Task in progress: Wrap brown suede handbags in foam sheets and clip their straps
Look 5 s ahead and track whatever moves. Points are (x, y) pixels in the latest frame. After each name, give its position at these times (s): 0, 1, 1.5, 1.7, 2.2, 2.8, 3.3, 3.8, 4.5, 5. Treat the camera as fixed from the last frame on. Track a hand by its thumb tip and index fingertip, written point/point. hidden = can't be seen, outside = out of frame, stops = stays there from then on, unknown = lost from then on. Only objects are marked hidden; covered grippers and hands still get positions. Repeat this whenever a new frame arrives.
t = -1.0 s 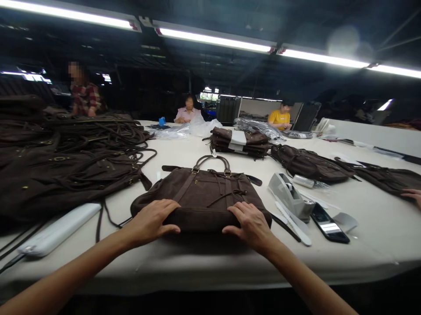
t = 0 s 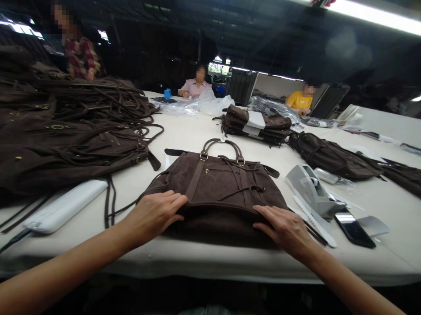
brown suede handbag: (214, 194) (211, 187) (218, 191) (212, 191) (214, 189) (229, 176) (225, 179) (229, 180) (211, 192) (221, 183)
left hand: (180, 211)/(184, 207) (168, 211)/(197, 201) unknown
right hand: (257, 221)/(254, 209) (264, 235)/(247, 207) (251, 227)/(247, 204) (253, 228)/(243, 215) (252, 226)/(244, 216) (261, 237)/(262, 214) (267, 242)/(274, 220) (266, 236)/(269, 221) (268, 199)/(274, 197) (257, 199)/(266, 196)

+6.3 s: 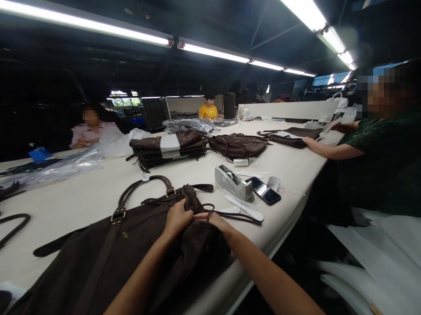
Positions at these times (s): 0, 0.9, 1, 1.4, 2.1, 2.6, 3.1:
brown suede handbag: (135, 258) (131, 254) (130, 251) (133, 254) (135, 244) (149, 226) (148, 229)
left hand: (188, 212)/(191, 202) (176, 207)/(182, 195) (171, 203)/(177, 190) (202, 211)/(196, 194) (205, 216)/(206, 206) (203, 212)/(204, 204) (202, 212)/(203, 205)
right hand: (195, 220)/(192, 221) (186, 204)/(190, 203) (183, 202)/(189, 206) (189, 196)/(191, 195) (192, 200)/(190, 194) (189, 197)/(187, 195) (190, 192)/(186, 190)

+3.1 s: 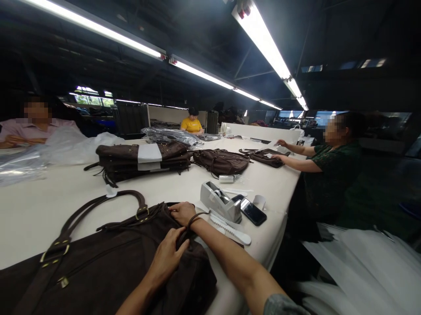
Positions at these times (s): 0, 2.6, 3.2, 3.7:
brown suede handbag: (109, 271) outside outside outside
white foam sheet strip: hidden (114, 297) (139, 261) (284, 265)
left hand: (187, 239)/(187, 229) outside outside outside
right hand: (171, 213)/(167, 211) outside outside/(164, 271) (282, 279)/(281, 258)

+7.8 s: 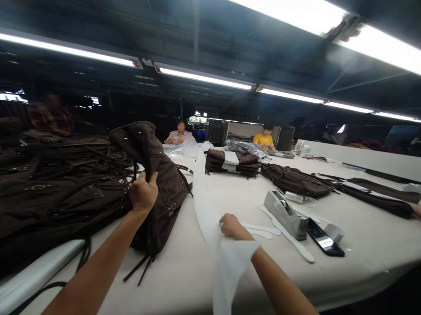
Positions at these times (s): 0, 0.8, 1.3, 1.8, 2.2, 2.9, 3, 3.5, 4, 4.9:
brown suede handbag: (155, 186) (205, 213) (211, 220) (209, 224) (208, 227) (213, 227) (215, 226) (207, 231) (208, 231) (208, 227)
white foam sheet strip: (212, 229) (218, 282) (215, 292) (231, 296) (210, 308) (210, 308) (210, 308) (210, 308) (210, 308) (205, 302)
left hand: (156, 174)/(151, 174) (219, 213)/(230, 202) (211, 235)/(229, 223) (210, 233)/(225, 221) (208, 249)/(222, 237) (200, 256)/(207, 231) (171, 253)/(187, 232) (158, 271)/(179, 253) (218, 215)/(212, 219) (218, 242)/(224, 231)
right hand: (226, 229)/(221, 226) (223, 239)/(215, 233) (224, 249)/(217, 245) (229, 235)/(226, 227) (248, 287)/(229, 270) (261, 246)/(246, 233) (256, 258)/(250, 237) (259, 263)/(245, 248) (258, 265)/(245, 247) (216, 309)/(208, 304)

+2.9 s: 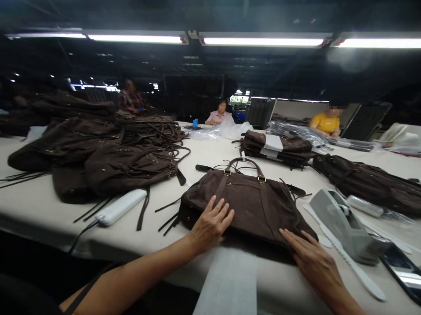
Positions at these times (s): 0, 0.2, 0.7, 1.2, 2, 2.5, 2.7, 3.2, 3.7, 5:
brown suede handbag: (243, 210) (246, 210) (237, 212) (237, 213) (238, 209) (235, 207) (235, 206) (229, 207) (232, 209) (228, 207)
white foam sheet strip: (230, 278) (230, 278) (230, 278) (230, 278) (227, 273) (233, 256) (235, 250) (250, 211) (241, 214) (248, 210)
left hand: (227, 232)/(237, 212) (202, 220)/(217, 207) (191, 230)/(209, 223) (250, 200)/(243, 202) (247, 226)/(254, 218) (245, 236)/(257, 229) (244, 229)/(254, 226) (238, 203)/(244, 216) (234, 205)/(230, 212) (250, 209)/(247, 194)
right hand: (299, 248)/(282, 228) (290, 257)/(285, 233) (293, 264)/(277, 243) (290, 265)/(277, 242) (237, 284)/(230, 277) unknown

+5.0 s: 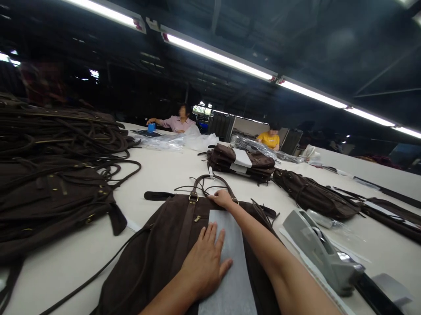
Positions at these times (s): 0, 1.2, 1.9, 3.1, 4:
brown suede handbag: (201, 262) (207, 253) (209, 250) (204, 234) (201, 246)
right hand: (210, 195)/(214, 197) (223, 190)/(227, 193) (217, 192)/(218, 191) (212, 202)/(215, 197) (223, 196)/(223, 195)

